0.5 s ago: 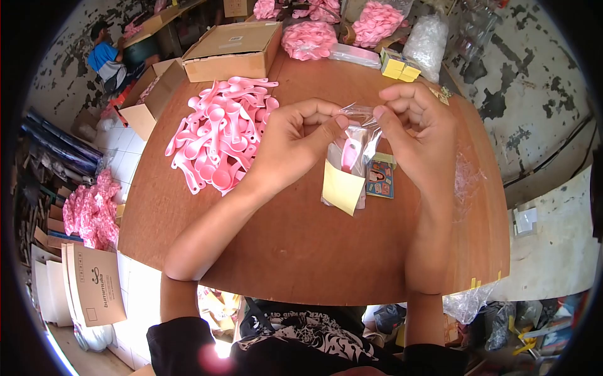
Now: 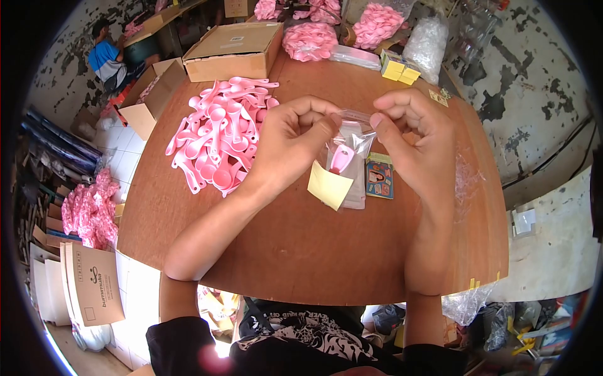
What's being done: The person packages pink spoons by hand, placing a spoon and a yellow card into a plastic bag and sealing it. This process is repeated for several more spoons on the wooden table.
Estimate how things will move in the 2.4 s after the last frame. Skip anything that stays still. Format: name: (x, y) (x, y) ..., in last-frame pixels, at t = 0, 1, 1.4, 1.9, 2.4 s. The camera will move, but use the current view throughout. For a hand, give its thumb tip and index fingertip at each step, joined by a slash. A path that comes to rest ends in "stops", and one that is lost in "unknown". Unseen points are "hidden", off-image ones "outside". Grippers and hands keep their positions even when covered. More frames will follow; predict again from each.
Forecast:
clear plastic bag with pink spoon and yellow card: (339, 164) (351, 164) (360, 176) (356, 161) (360, 152)
left hand: (336, 116)/(342, 114) (337, 148)/(363, 125) (358, 149)/(368, 125) (358, 139)/(363, 113) (350, 128)/(353, 99)
right hand: (378, 116)/(380, 103) (370, 127)/(366, 117) (431, 108)/(427, 109) (444, 155)/(450, 143) (382, 132)/(374, 128)

